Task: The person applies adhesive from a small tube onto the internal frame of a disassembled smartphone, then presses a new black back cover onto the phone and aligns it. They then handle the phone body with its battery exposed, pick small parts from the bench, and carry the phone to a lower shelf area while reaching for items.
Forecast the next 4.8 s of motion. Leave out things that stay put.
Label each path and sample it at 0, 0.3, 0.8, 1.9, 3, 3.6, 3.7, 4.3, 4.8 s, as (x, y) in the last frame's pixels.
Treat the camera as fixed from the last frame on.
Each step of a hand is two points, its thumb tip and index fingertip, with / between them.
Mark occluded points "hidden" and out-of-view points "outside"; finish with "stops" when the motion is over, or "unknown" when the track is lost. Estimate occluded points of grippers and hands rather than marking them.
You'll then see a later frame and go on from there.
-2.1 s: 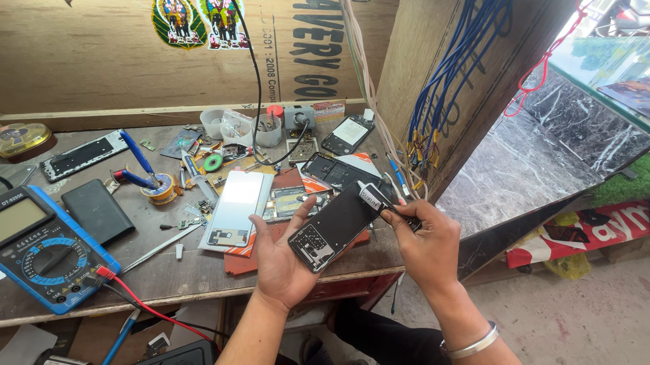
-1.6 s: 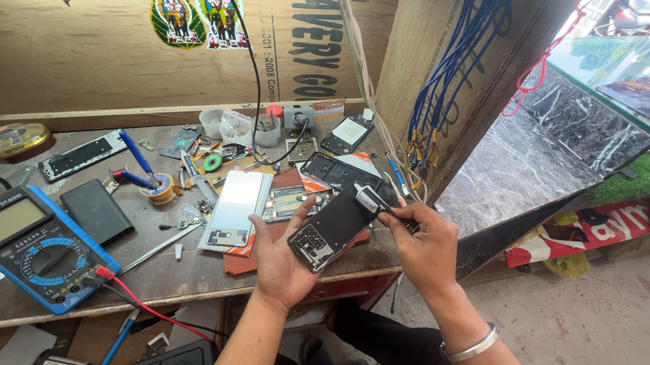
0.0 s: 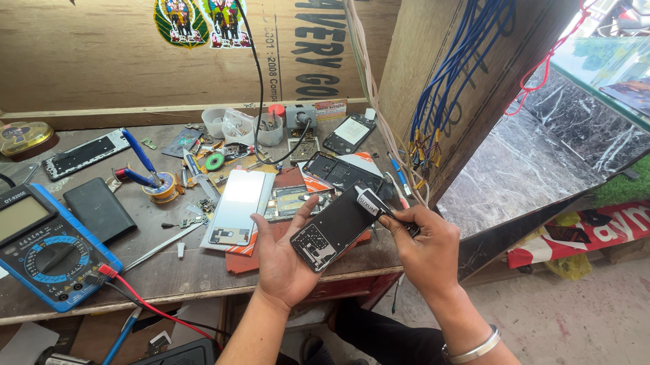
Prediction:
black smartphone frame: (336, 228) (334, 224) (332, 220) (333, 213) (330, 210) (326, 209) (326, 209) (324, 211) (319, 213)
white and black adhesive tube: (385, 211) (378, 211) (376, 208) (366, 208) (360, 207) (351, 209) (350, 210) (342, 215) (338, 215)
left hand: (249, 213)/(317, 197) (248, 209)/(315, 194) (246, 205)/(313, 190) (253, 201)/(316, 187) (256, 198)/(314, 186) (256, 196)/(311, 185) (256, 198)/(310, 186) (258, 201)/(309, 190) (259, 203)/(307, 193)
right hand: (385, 219)/(394, 215) (380, 219)/(387, 214) (377, 214)/(383, 209) (370, 216)/(377, 210) (364, 216)/(367, 211) (354, 216)/(360, 212) (353, 216)/(357, 211) (346, 221)/(351, 217) (341, 220)/(346, 216)

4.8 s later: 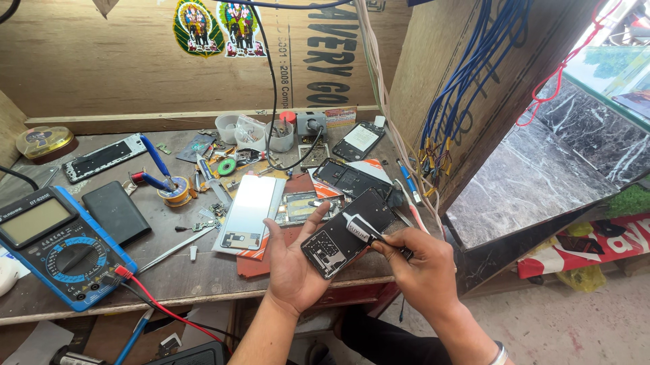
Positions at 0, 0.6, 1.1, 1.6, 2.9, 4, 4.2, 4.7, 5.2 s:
black smartphone frame: (347, 233) (339, 230) (340, 227) (330, 224) (325, 224) (350, 216) stops
white and black adhesive tube: (376, 237) (363, 234) (361, 232) (345, 230) (335, 232) (357, 231) stops
left hand: (260, 218)/(330, 204) (262, 217)/(324, 203) (263, 215)/(324, 202) (265, 213)/(317, 202) (271, 213)/(315, 204) (279, 202)/(335, 190) stops
right hand: (380, 245)/(387, 239) (367, 243)/(371, 238) (365, 242)/(369, 237) (348, 240)/(354, 234) (336, 240)/(341, 235) (361, 239)/(366, 233) stops

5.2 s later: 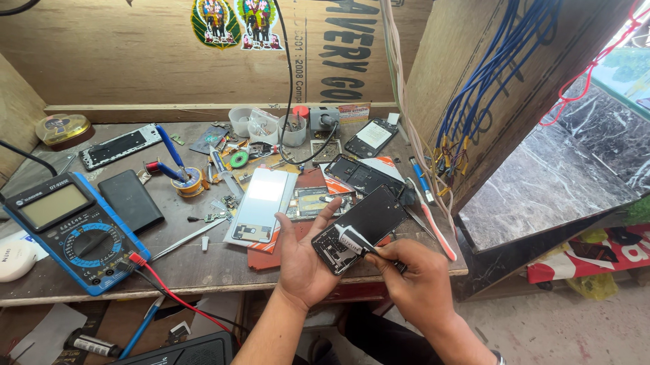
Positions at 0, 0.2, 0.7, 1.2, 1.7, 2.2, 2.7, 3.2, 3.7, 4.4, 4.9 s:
black smartphone frame: (359, 230) (360, 230) (346, 232) (340, 234) (335, 236) (331, 238) (322, 234) (313, 229) (312, 229) (312, 231) (307, 226)
white and black adhesive tube: (369, 248) (364, 254) (350, 254) (341, 257) (333, 259) (328, 260) (318, 253) (309, 244) (308, 245) (312, 258) (338, 262)
left hand: (273, 212)/(341, 199) (273, 212)/(343, 199) (270, 215)/(332, 204) (268, 219)/(326, 208) (267, 222)/(322, 211) (268, 225)/(319, 215) (270, 224)/(313, 215) (272, 221)/(305, 214) (272, 222)/(305, 215) (271, 227)/(304, 217) (266, 224)/(298, 212)
right hand: (371, 259)/(378, 253) (370, 263)/(378, 257) (353, 262)/(359, 257) (343, 264)/(350, 259) (336, 265)/(342, 261) (331, 267)/(336, 263) (321, 259)/(325, 256) (310, 249)/(314, 246) (310, 249)/(314, 246) (316, 260)/(321, 256) (338, 267)/(337, 256)

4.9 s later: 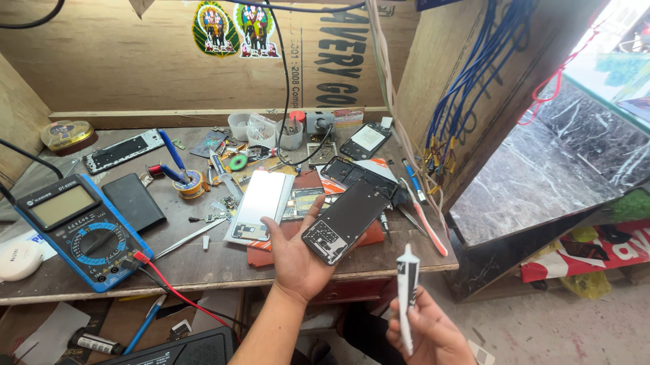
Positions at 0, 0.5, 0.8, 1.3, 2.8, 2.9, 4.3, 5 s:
black smartphone frame: (345, 222) (376, 208) (384, 257) (452, 311) (459, 335) (461, 333) (473, 360) (510, 326)
white and black adhesive tube: (407, 297) (477, 309) (474, 329) (578, 290) (563, 324) (568, 325) outside outside
left hand: (258, 217)/(324, 195) (286, 203)/(358, 179) (294, 253)/(374, 219) (351, 331)/(427, 278) outside/(428, 316) outside/(430, 316) outside/(435, 333) outside/(469, 304)
right hand: (411, 310)/(401, 284) (488, 312)/(453, 297) (503, 326)/(454, 307) (609, 307)/(551, 268) (584, 337)/(537, 304) (593, 339)/(542, 303) outside outside

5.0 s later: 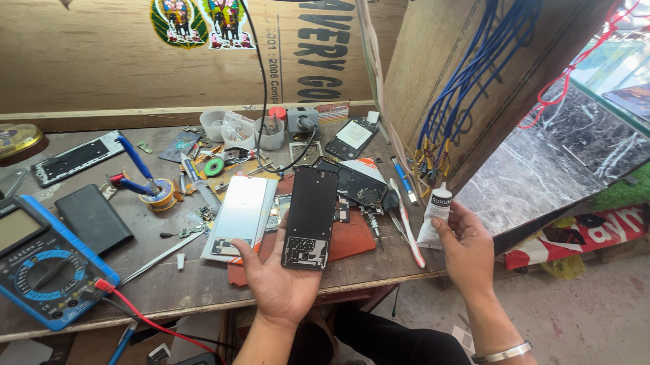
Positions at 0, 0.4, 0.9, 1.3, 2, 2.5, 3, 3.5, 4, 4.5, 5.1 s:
black smartphone frame: (310, 218) (312, 215) (312, 209) (312, 208) (327, 198) (335, 193) (345, 181) (349, 177) (353, 174) (352, 171) (343, 168)
white and black adhesive tube: (436, 218) (432, 210) (428, 209) (433, 209) (435, 204) (467, 199) (448, 205) (409, 219) (408, 193) (402, 197) (394, 193)
left hand: (229, 240)/(292, 210) (234, 235)/(296, 207) (233, 228)/(295, 201) (234, 226)/(296, 199) (256, 212)/(315, 187) (266, 205)/(321, 182) (280, 193)/(330, 173) (285, 188)/(335, 168) (289, 183)/(340, 165) (288, 179)/(340, 160) (280, 176)/(331, 157)
right hand: (435, 220)/(447, 200) (430, 213)/(447, 201) (426, 212)/(441, 199) (433, 214)/(448, 197) (436, 207)/(459, 191) (472, 199)/(491, 193) (447, 215)/(448, 193) (418, 219)/(410, 209) (411, 197)/(420, 189) (404, 201)/(412, 194) (395, 198)/(402, 190)

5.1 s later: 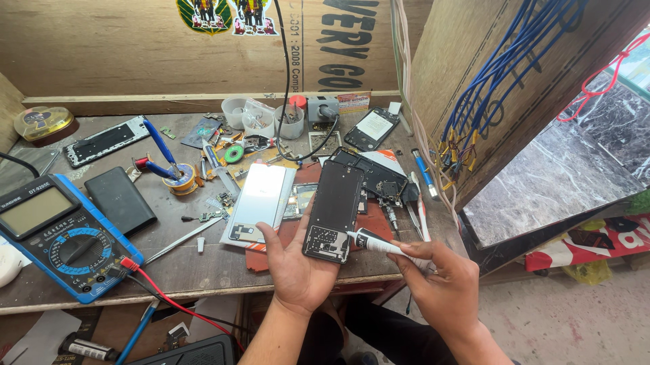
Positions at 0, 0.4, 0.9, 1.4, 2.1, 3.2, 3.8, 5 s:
black smartphone frame: (333, 212) (332, 209) (331, 206) (330, 206) (348, 204) (353, 208) (352, 207) (343, 206)
white and black adhesive tube: (393, 250) (390, 246) (390, 242) (386, 242) (407, 238) (417, 199) (391, 187) (371, 228)
left hand: (253, 223)/(321, 195) (253, 220)/(321, 191) (253, 216)/(320, 189) (251, 215)/(317, 189) (271, 213)/(334, 187) (278, 217)/(340, 191) (278, 215)/(341, 190) (265, 215)/(329, 188)
right hand: (395, 257)/(404, 247) (394, 251)/(401, 243) (393, 248)/(401, 239) (390, 246)/(396, 237) (412, 242)/(419, 234) (421, 201)/(429, 195) (394, 190)/(402, 182) (380, 234)/(384, 224)

